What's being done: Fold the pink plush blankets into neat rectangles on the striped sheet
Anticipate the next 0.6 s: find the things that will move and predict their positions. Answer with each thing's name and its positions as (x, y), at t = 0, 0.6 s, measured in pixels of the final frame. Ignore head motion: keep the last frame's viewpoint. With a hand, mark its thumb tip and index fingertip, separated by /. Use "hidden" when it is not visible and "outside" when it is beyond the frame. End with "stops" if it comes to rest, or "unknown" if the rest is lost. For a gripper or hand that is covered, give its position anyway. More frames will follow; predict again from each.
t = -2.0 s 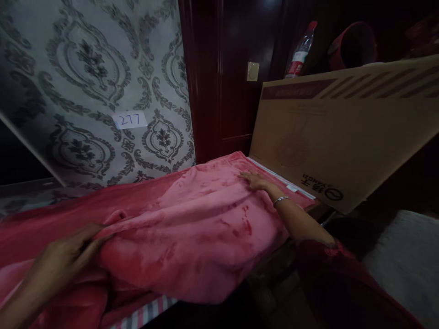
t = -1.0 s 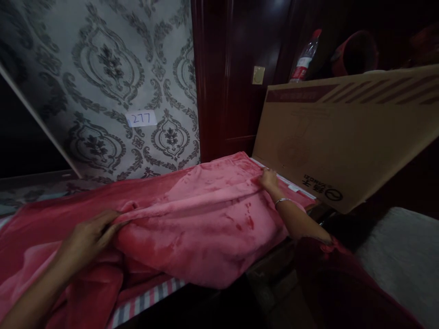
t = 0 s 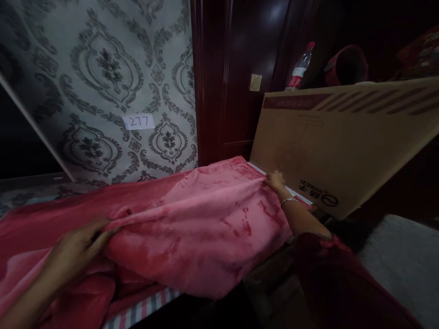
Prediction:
right hand: (264, 181)/(262, 179) (254, 187)/(249, 182)

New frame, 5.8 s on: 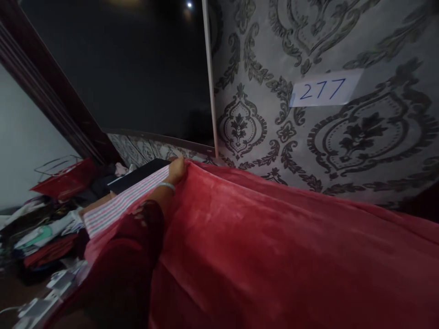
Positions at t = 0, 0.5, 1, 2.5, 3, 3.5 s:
pink plush blanket: (322, 260) (316, 260) (330, 281) outside (336, 317) outside
left hand: (186, 163)/(184, 160) (177, 175)/(174, 181) (138, 215)/(139, 204) (120, 225)/(114, 232) (116, 226)/(112, 234) (116, 234)/(107, 240)

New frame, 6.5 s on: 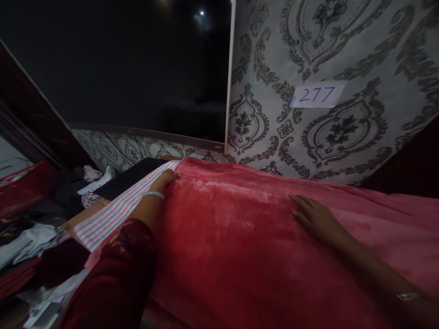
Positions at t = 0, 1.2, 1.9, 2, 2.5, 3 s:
pink plush blanket: (309, 251) (319, 266) (333, 299) (335, 300) (344, 294) (346, 286)
left hand: (182, 173)/(175, 176) (131, 230)/(126, 232) (118, 242)/(109, 248) (118, 243)/(109, 248) (136, 226)/(135, 208) (153, 232)/(154, 215)
right hand: (293, 211)/(289, 199) (293, 225)/(286, 213) outside/(237, 326) outside outside/(230, 305) outside/(231, 313)

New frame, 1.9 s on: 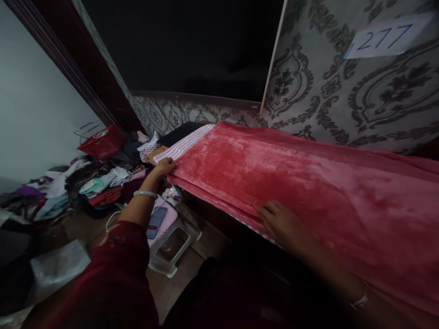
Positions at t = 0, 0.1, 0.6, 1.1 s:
pink plush blanket: (326, 201) (327, 202) (337, 204) (342, 204)
left hand: (178, 166)/(174, 168) (178, 166)/(173, 168) (189, 157)/(186, 147) (199, 163)/(198, 154)
right hand: (264, 215)/(253, 210) (263, 216)/(253, 211) (257, 221)/(251, 200) (257, 224)/(251, 203)

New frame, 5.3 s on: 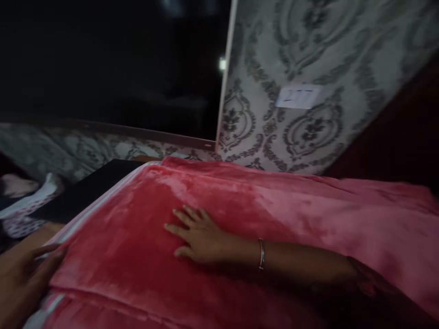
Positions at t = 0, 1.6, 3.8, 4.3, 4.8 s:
pink plush blanket: (274, 233) (316, 217) (287, 235) (281, 231) (349, 251)
right hand: (169, 258)/(163, 225) outside outside outside unknown

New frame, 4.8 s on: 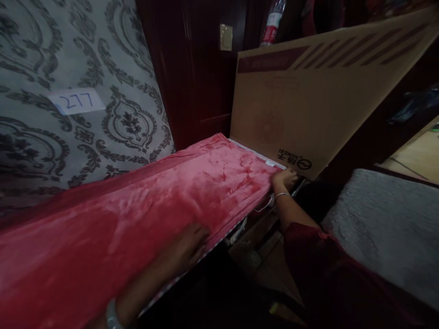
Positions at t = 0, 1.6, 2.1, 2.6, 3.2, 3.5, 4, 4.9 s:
pink plush blanket: (130, 224) (168, 196) (173, 196) (167, 204) (141, 219) (146, 227) (148, 236) (142, 240)
left hand: (204, 240)/(209, 239) (223, 215)/(230, 203) (187, 165)/(184, 163) (195, 175)/(192, 168) (205, 228)/(211, 219) (160, 280)/(161, 269) (148, 286)/(157, 275) (149, 292)/(155, 292)

